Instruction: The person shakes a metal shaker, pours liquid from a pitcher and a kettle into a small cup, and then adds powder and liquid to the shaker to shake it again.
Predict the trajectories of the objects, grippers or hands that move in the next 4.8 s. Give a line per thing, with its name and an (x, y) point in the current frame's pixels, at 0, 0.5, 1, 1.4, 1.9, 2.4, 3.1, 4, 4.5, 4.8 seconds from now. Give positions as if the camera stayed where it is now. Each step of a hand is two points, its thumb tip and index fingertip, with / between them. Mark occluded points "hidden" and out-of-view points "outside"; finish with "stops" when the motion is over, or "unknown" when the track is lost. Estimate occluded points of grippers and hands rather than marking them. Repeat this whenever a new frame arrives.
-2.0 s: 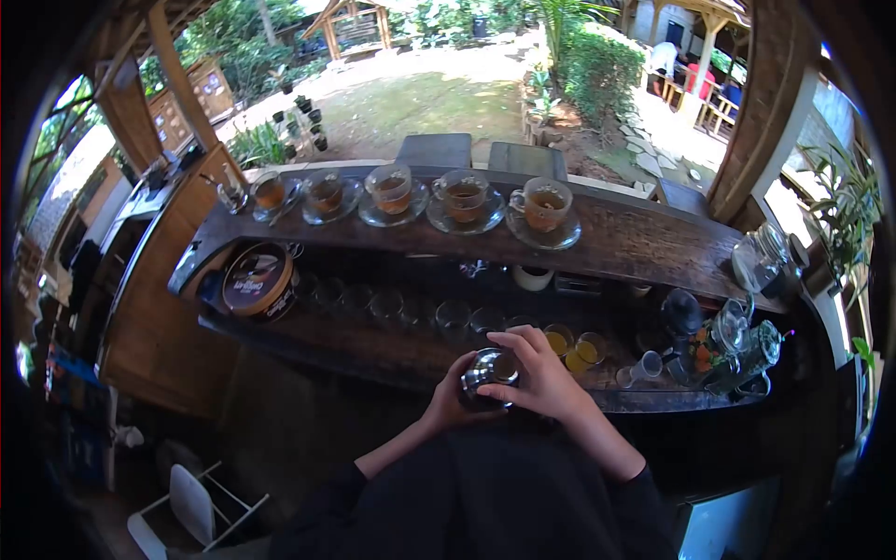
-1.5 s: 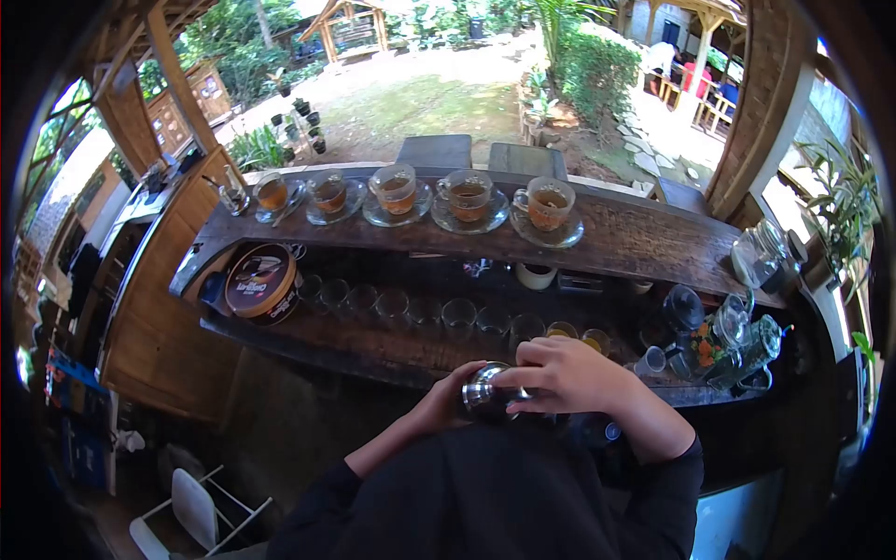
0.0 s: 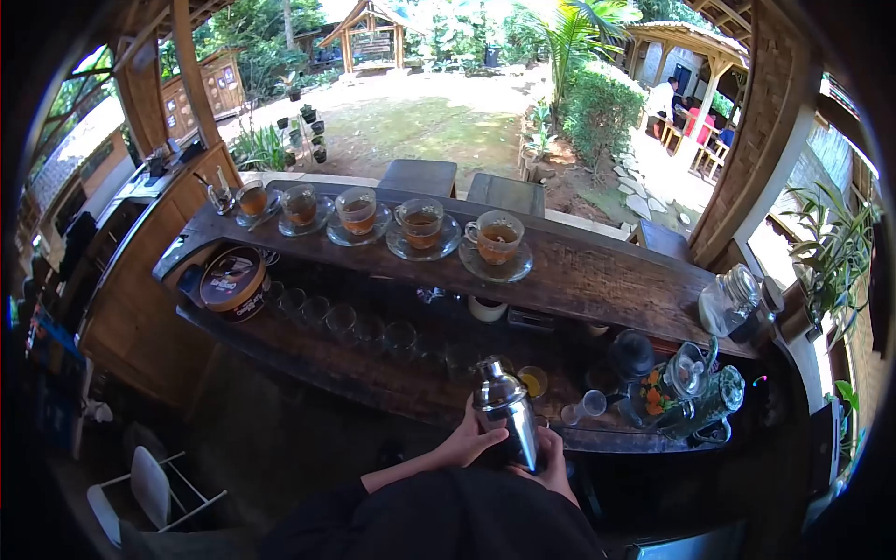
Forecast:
steel cocktail shaker body: (514, 427) (512, 421) (507, 406) (502, 393) (494, 368) (477, 341) (495, 384) (362, 364) (354, 360) (354, 359)
steel shaker strainer top: (497, 386) (477, 372) (463, 363) (453, 356) (440, 342) (424, 325) (444, 340) (364, 351) (353, 345) (349, 342)
small steel shaker cap: hidden hidden hidden hidden hidden (468, 375) hidden (538, 424) (371, 339) (365, 339)
left hand: (504, 428)/(488, 389) (467, 399)/(484, 394) (465, 398)/(484, 402) (459, 388)/(482, 401) (450, 374)/(484, 394) (444, 367)/(483, 381) (439, 373)/(474, 378) (372, 394)/(362, 328) stops
right hand: (507, 470)/(538, 429) (507, 457)/(551, 428) (506, 436)/(547, 414) (503, 419)/(547, 399) (500, 391)/(541, 355) (482, 359)/(518, 315) (491, 426)/(536, 389) (523, 423)/(536, 413) (363, 356)/(371, 332) (351, 356)/(352, 336)

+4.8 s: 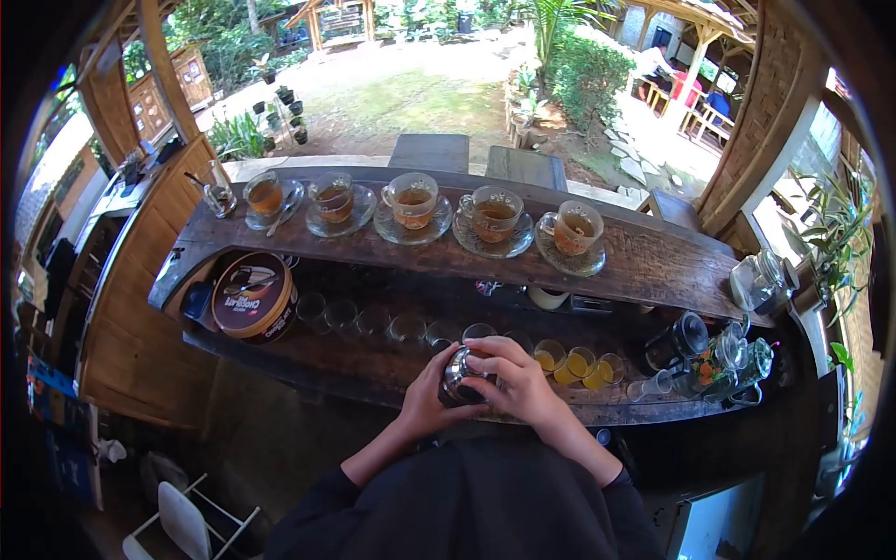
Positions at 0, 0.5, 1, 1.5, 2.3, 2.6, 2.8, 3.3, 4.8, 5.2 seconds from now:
steel cocktail shaker body: (461, 384) (464, 380) (482, 381) stops
glass pitcher with orange print: (714, 361) (714, 361) (714, 361) (715, 360) (709, 356) (710, 357) (709, 363) (709, 399) (708, 362) (711, 364)
clear plastic jigger cup: (651, 385) (651, 385) (651, 385) (651, 385) (651, 385) (655, 386) (653, 384) (670, 399) (642, 434) (631, 433)
left hand: (483, 408)/(455, 345) (479, 413)/(440, 350) (479, 430)/(443, 400) (528, 449)/(516, 435) (646, 417)/(636, 388) (655, 399)/(647, 369) (653, 397)/(647, 373) (666, 413)/(667, 398) (640, 450)/(641, 436) (630, 449)/(630, 435)
right hand: (469, 385)/(473, 364) (498, 391)/(501, 364) (717, 399)/(718, 389) (732, 374)/(727, 365) (739, 362)/(725, 351) (740, 363)/(724, 351) (740, 369)/(727, 355) (741, 387)/(723, 379) (737, 372)/(729, 359) (745, 409)/(746, 397)

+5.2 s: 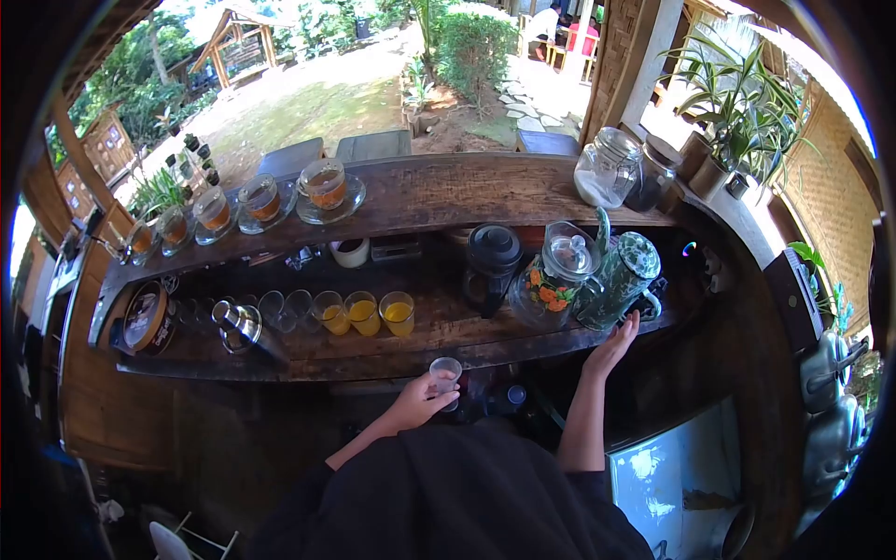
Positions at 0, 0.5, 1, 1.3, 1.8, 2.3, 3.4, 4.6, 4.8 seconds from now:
green marbled enamel kettle: (622, 277) (622, 277) (622, 286) (633, 331) (587, 386) (535, 382) (521, 394) (563, 387) (592, 377)
clear plastic jigger cup: (444, 377) (434, 382) (429, 384) (428, 380) (462, 375) (441, 380) (444, 404) (379, 368) (326, 345)
left hand: (453, 396)/(453, 380) (444, 401)/(443, 385) (441, 404)/(439, 387) (438, 401)/(439, 384) (464, 395)/(468, 377) (442, 397)/(448, 368) (441, 420)/(445, 394) (393, 389)/(388, 368) (341, 363)/(336, 349)
right hand: (629, 324)/(634, 310) (662, 285)/(649, 270) (662, 291)/(662, 284) (675, 342)/(674, 332) (635, 378)/(629, 372) (587, 362)/(590, 346) (572, 357)/(575, 334) (624, 357)/(625, 335) (649, 360)/(647, 342)

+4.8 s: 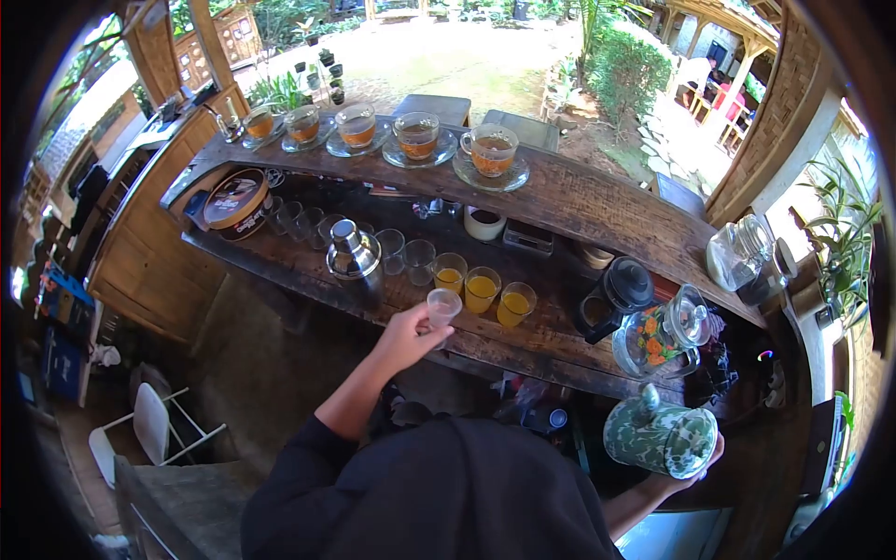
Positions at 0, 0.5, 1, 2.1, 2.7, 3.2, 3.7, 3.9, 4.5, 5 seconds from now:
steel cocktail shaker body: (358, 269) (358, 269) (358, 269) (358, 269) (358, 269) (358, 269) (358, 269) (351, 267) (289, 268) (269, 232)
steel shaker strainer top: (351, 251) (351, 251) (351, 251) (351, 251) (351, 251) (351, 251) (351, 251) (348, 251) (289, 246) (274, 205)
small steel shaker cap: (344, 232) (344, 232) (344, 232) (344, 232) (344, 232) (344, 232) (344, 232) (344, 233) (284, 227) (270, 182)
green marbled enamel kettle: (661, 438) (675, 449) (679, 445) (705, 372) (716, 343) (718, 341) stops
clear plastic jigger cup: (441, 308) (429, 289) (436, 274) (604, 363) (617, 350) (615, 353) (615, 353) hidden hidden hidden
left hand: (449, 332)/(447, 315) (430, 307)/(425, 294) (438, 287)/(415, 285) (603, 373)/(615, 357) (608, 366)/(610, 341) (534, 369)/(543, 354) (357, 309)/(327, 291) (372, 295)/(326, 262) (314, 300)/(309, 241) (292, 262)/(290, 212)
right hand: (708, 444)/(712, 426) (720, 473)/(725, 457) (720, 470)/(722, 455) (726, 398)/(730, 397) (733, 367)/(729, 365) (718, 377)/(711, 362) (742, 408)/(753, 373) (538, 266)/(548, 227) (280, 285)/(297, 214) (268, 237)/(291, 176)

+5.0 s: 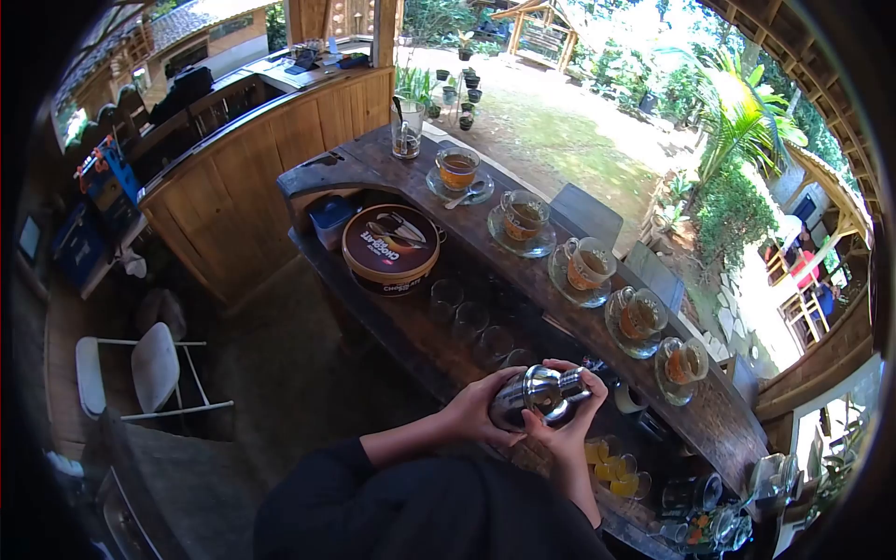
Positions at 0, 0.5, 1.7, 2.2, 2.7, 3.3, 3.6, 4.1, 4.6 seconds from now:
steel cocktail shaker body: (514, 405) (481, 361) (394, 299) (399, 313) (426, 337) (435, 334) stops
steel shaker strainer top: (547, 392) (507, 340) (411, 268) (443, 268) (449, 298) (373, 206) (365, 212) (376, 215) (374, 211)
small steel shaker cap: (574, 384) (525, 323) (425, 254) (469, 260) (474, 293) (384, 192) (374, 201) (392, 205) (395, 211)
left hand: (517, 437)/(524, 369) (484, 393)/(484, 336) (374, 318)/(406, 275) (366, 323)/(408, 281) (399, 346)/(430, 295) (381, 329)/(392, 291) (320, 263)/(310, 241) (330, 226)/(313, 193) (323, 225)/(310, 199)
right hand: (519, 419)/(582, 371) (481, 364)/(528, 314) (382, 279)/(439, 248) (423, 288)/(496, 262) (424, 317)/(503, 295) (360, 230)/(395, 185) (358, 232)/(382, 195) (380, 221)/(398, 199) (341, 203)/(342, 194)

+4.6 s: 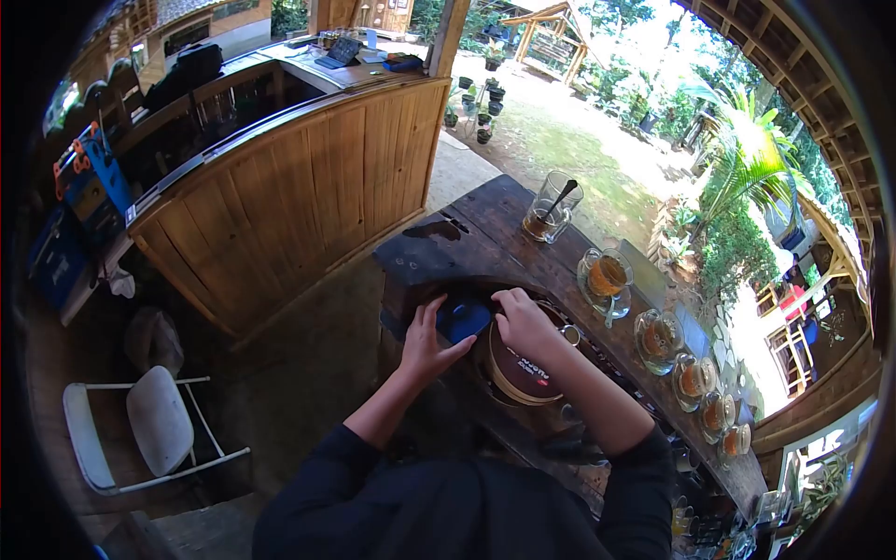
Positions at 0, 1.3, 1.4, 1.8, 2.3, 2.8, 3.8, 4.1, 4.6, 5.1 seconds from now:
blue plastic container lid: (462, 319) (421, 313) (422, 314) (420, 316) (418, 320) (419, 320) (415, 318) (415, 319) stops
small metal spoon: hidden hidden hidden (469, 317) (472, 320) (475, 322) (477, 329) (476, 329) (477, 324) (500, 337)
left hand: (472, 340)/(443, 297) (407, 335)/(410, 305) (408, 336)/(411, 305) (407, 336)/(412, 306) (405, 343)/(411, 313) (405, 342)/(410, 311) (401, 341)/(411, 314) (400, 341)/(411, 314) (388, 341)/(400, 314) (386, 344)/(404, 314)
right hand: (501, 317)/(500, 303) (460, 312)/(456, 307) (460, 317)/(454, 313) (473, 317)/(468, 313) (481, 309)/(476, 305) (482, 313)/(476, 310) (494, 322)/(484, 321) (494, 322)/(483, 320) (501, 316)/(490, 314) (552, 336)/(539, 330)

